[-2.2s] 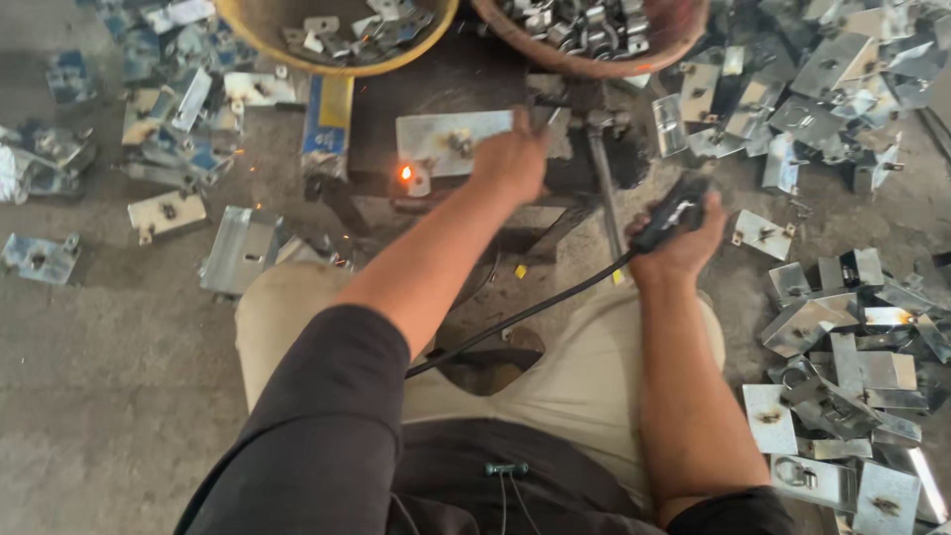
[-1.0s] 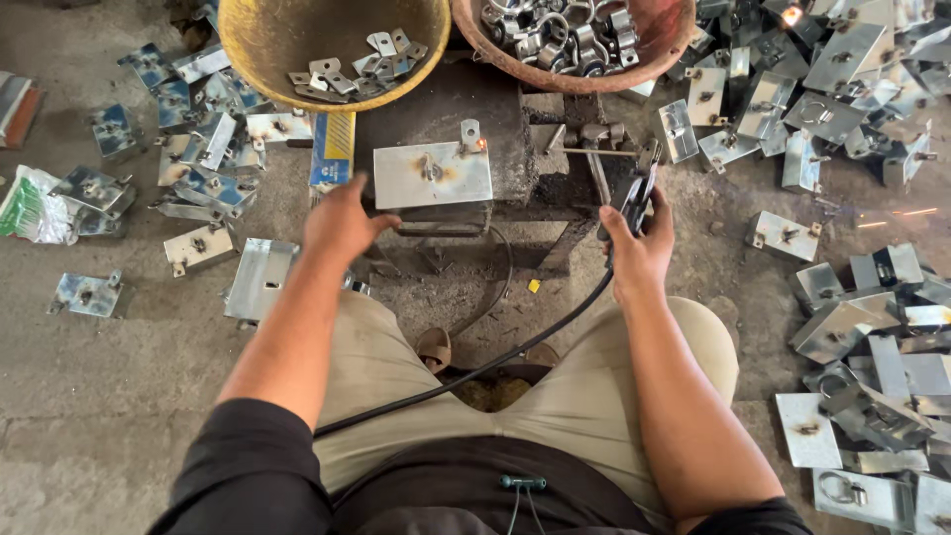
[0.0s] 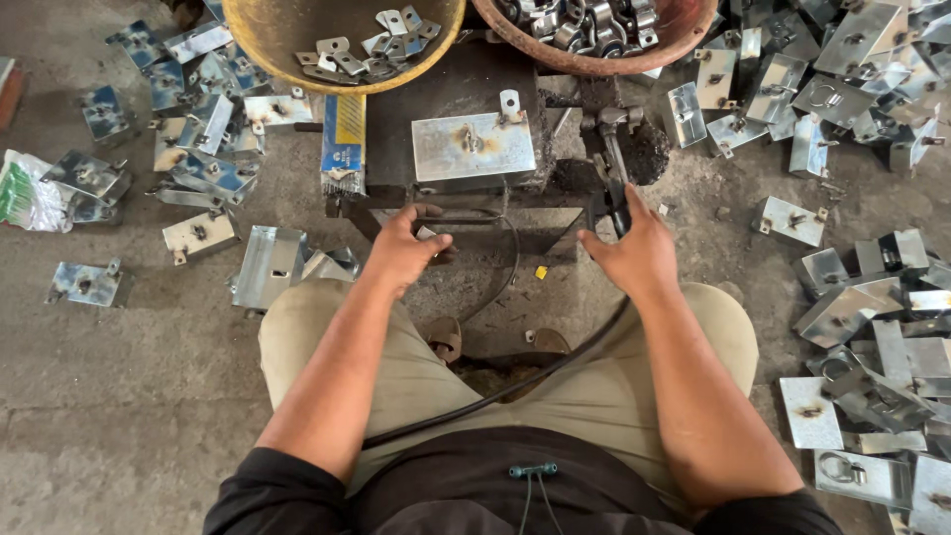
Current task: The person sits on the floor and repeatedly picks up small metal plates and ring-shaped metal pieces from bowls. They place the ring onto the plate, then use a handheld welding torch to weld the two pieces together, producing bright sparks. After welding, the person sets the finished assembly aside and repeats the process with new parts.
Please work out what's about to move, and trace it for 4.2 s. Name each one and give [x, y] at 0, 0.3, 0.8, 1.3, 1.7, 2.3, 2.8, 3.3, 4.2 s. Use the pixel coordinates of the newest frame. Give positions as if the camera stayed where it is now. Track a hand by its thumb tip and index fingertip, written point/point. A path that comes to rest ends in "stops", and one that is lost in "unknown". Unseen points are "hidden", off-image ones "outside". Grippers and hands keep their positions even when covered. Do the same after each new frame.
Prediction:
black welding electrode holder: [611, 205] [644, 195] [615, 199] [651, 207] [670, 207] [648, 209] [646, 203] [641, 201] [561, 234]
small metal tab: [429, 223] [436, 220] [415, 195] [431, 213] [443, 229] [390, 128] hidden hidden hidden
small metal tab: hidden hidden hidden hidden hidden hidden hidden [370, 45] [443, 180]
left hand: [445, 240]/[441, 215] [438, 231]/[427, 220] [427, 196]/[428, 200] [447, 216]/[442, 213] [456, 239]/[452, 229] [410, 132]/[409, 128] [330, 67]/[315, 45] [368, 51]/[368, 32] [435, 191]/[440, 193]
right hand: [582, 235]/[634, 183] [605, 213]/[658, 174] [600, 216]/[631, 177] [656, 200]/[662, 176] [689, 192]/[670, 199] [659, 198]/[653, 184] [656, 195]/[651, 175] [650, 194]/[644, 174] [528, 279]/[578, 207]

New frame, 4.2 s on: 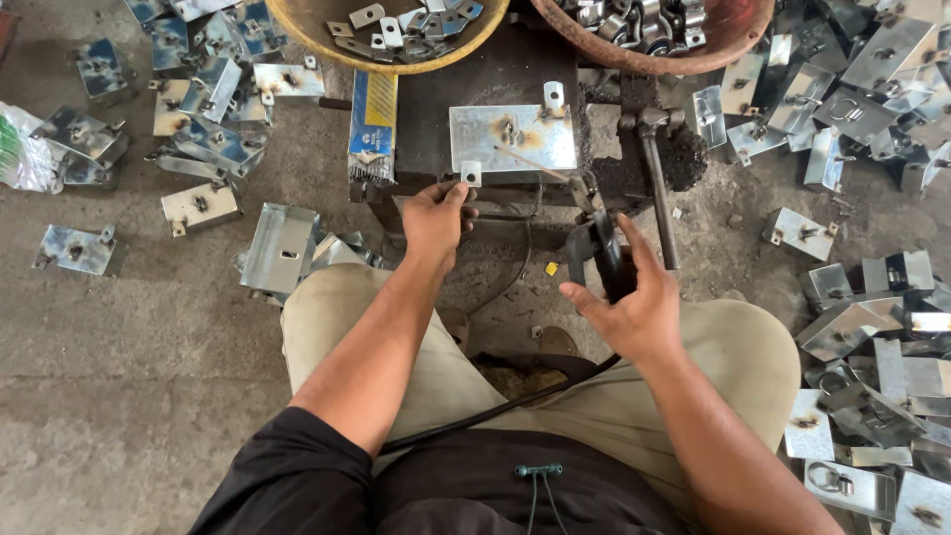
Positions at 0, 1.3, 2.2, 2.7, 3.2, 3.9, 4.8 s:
black welding electrode holder: [603, 245] [602, 246] [610, 245] [606, 245] [602, 245] [498, 268] [431, 260]
small metal tab: [471, 174] [467, 171] [471, 169] [473, 167] [473, 169] [487, 162] hidden
left hand: [462, 185]/[467, 187] [465, 179]/[466, 187] [470, 179]/[468, 180] [470, 174]/[459, 177] [470, 176]/[471, 181] [517, 201]/[509, 209] [564, 268]/[555, 256]
right hand: [566, 289]/[622, 219] [568, 285]/[610, 225] [580, 283]/[611, 221] [575, 285]/[613, 223] [571, 286]/[609, 223] [518, 329]/[517, 246] [440, 307]/[431, 241]

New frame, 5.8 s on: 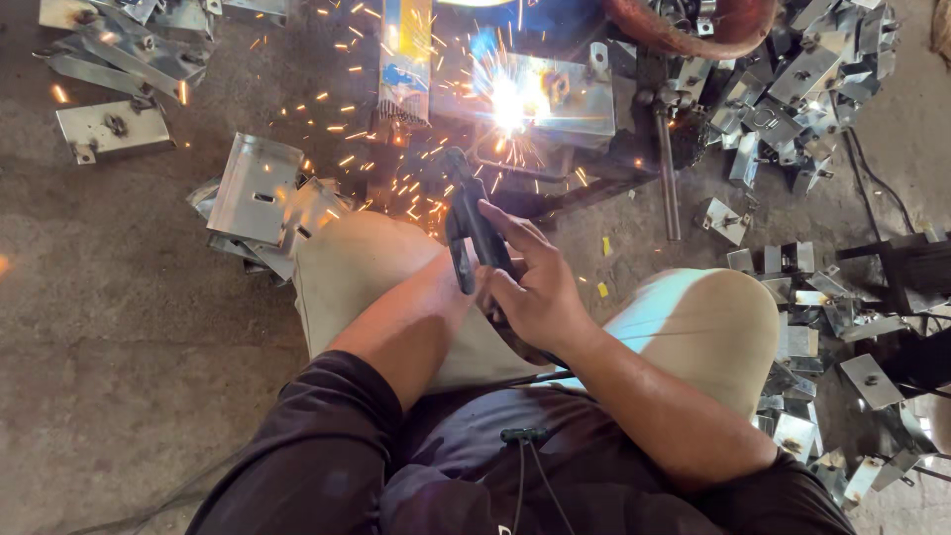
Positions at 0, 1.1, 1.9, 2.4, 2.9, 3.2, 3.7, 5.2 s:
black welding electrode holder: [475, 229] [473, 230] [716, 249] [698, 239] [689, 244] [681, 242] [665, 246] [680, 270]
metal plate with welded tab: [550, 98] [550, 98] [550, 98] [520, 99] outside outside outside outside
small metal tab: hidden hidden [460, 134] [437, 86] hidden hidden hidden hidden
slotted metal plate: [256, 189] [256, 189] [256, 189] [256, 189] [256, 189] [256, 189] [181, 182] [534, 146]
left hand: [547, 230]/[541, 211] [545, 244]/[543, 216] [497, 156]/[493, 154] [510, 102]/[504, 112] outside [44, 24]/[53, 51] [215, 230]/[211, 224] [581, 207]/[542, 186]
right hand: [484, 272]/[480, 206] [480, 273]/[480, 205] [776, 258]/[703, 236] [753, 241]/[688, 223] [739, 244]/[676, 230] [728, 238]/[668, 230] [706, 232]/[654, 233] [708, 264]/[670, 253]

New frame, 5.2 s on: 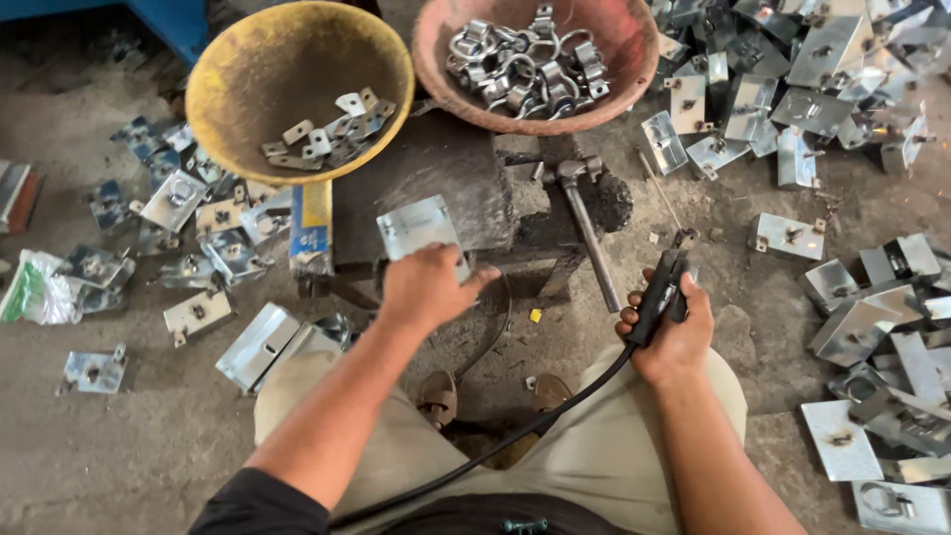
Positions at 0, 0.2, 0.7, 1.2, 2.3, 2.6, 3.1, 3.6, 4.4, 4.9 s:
black welding electrode holder: [661, 291] [665, 278] [667, 279] [666, 275] [784, 345] [765, 394] hidden hidden hidden hidden
slotted metal plate: [422, 238] [442, 266] stops
metal ring with clamp: hidden hidden [477, 45] [474, 45] [408, 220] [418, 223] [421, 226] [424, 221] [431, 223] [441, 227]
metal-handled hammer: [584, 223] [584, 223] [584, 223] [584, 223] [584, 223] [584, 223] [584, 223] [564, 210] [479, 250] [455, 282]
left hand: [494, 272]/[454, 264] [503, 171]/[481, 168] [470, 76]/[465, 51] [486, 72]/[467, 56] [406, 189]/[405, 190] [410, 200]/[407, 189] [418, 203]/[407, 195] [421, 197]/[414, 188] [424, 204]/[423, 191] [416, 205]/[413, 191]
right hand: [689, 276]/[647, 274] [692, 278]/[649, 265] [691, 277]/[652, 267] [691, 275]/[648, 264] [831, 328]/[787, 318] [789, 391]/[767, 398] [638, 250]/[669, 218] [596, 280]/[610, 290] [539, 329]/[555, 330] [526, 336]/[547, 322]

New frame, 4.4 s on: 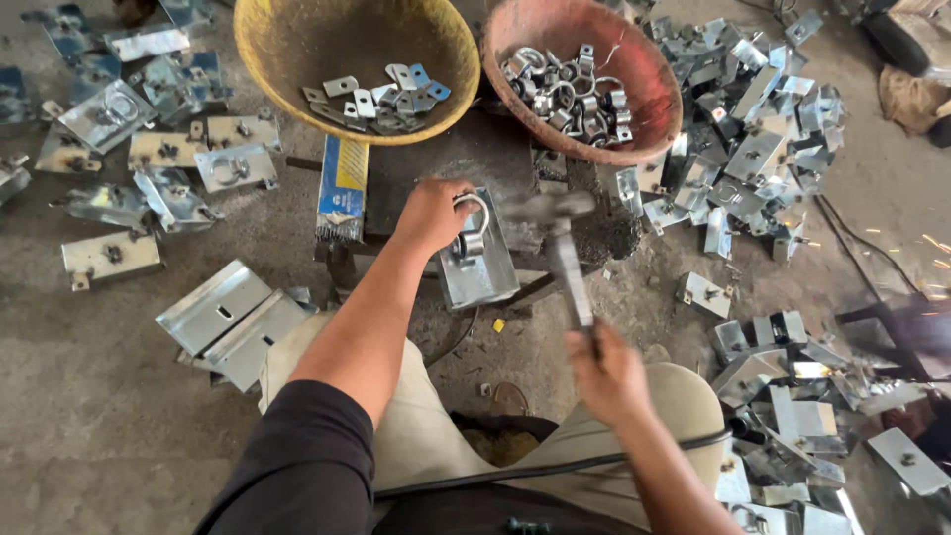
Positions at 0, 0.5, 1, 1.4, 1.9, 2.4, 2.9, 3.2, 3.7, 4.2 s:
black welding electrode holder: hidden hidden [730, 434] [730, 434] [723, 425] [737, 354] [606, 262] [583, 266] [610, 266] [615, 261]
slotted metal plate: [477, 253] [477, 253] [488, 256] [473, 202] [473, 199] [473, 198] [462, 201] stops
metal ring with clamp: [471, 227] [470, 235] [488, 232] [476, 193] [474, 193] [476, 194] [464, 197] stops
metal-handled hammer: [565, 253] [526, 277] [593, 249] stops
left hand: [474, 208]/[475, 197] [456, 208]/[455, 195] [479, 210]/[475, 205] [473, 264]/[467, 237] [472, 188]/[471, 182] [471, 187]/[466, 181] [455, 190]/[455, 184] stops
right hand: [572, 337]/[578, 341] [545, 345]/[561, 337] [610, 305]/[617, 286] [592, 306]/[599, 280] [721, 416]/[733, 427] [782, 373]/[729, 353] [565, 297]/[591, 254] [547, 305]/[575, 260] [568, 302]/[605, 268] [582, 290]/[609, 264]

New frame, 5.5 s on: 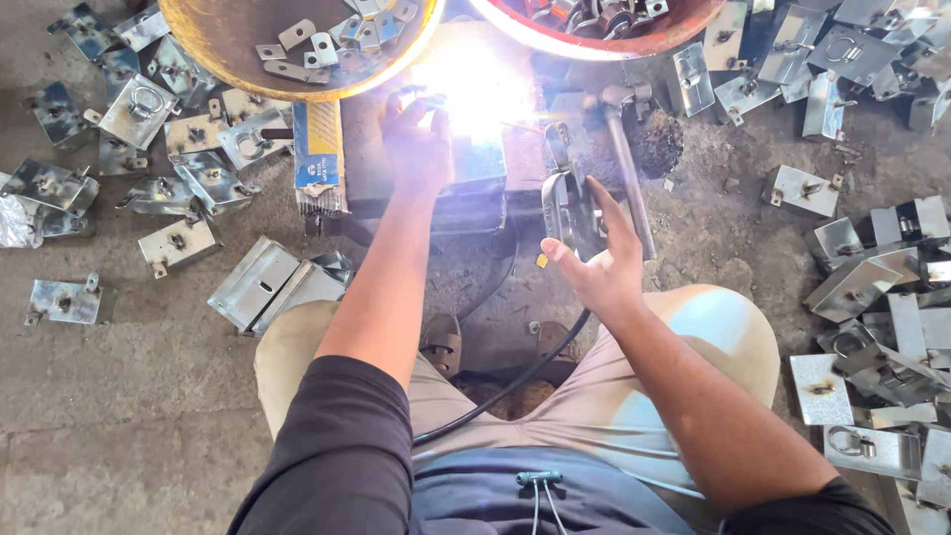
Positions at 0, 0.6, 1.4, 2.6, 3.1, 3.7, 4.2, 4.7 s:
black welding electrode holder: [571, 205] [572, 207] [569, 206] [684, 220] [676, 230] [609, 221] [593, 215] [593, 213]
slotted metal plate: [464, 122] [461, 118] hidden [478, 146] [492, 141] [471, 159] stops
metal ring with clamp: hidden hidden hidden [494, 134] [491, 121] [469, 155] hidden hidden
left hand: [446, 111]/[446, 103] [443, 111]/[432, 102] [442, 112]/[440, 109] [414, 172]/[444, 155] [431, 205]/[498, 191] [420, 222]/[393, 125] [420, 215]/[405, 129] [419, 209]/[406, 125]
right hand: [546, 242]/[591, 180] [550, 242]/[586, 179] [547, 238]/[593, 174] [711, 194]/[678, 204] [686, 207]/[678, 199] [588, 239]/[621, 194] [569, 239]/[603, 188] [569, 239]/[601, 186]

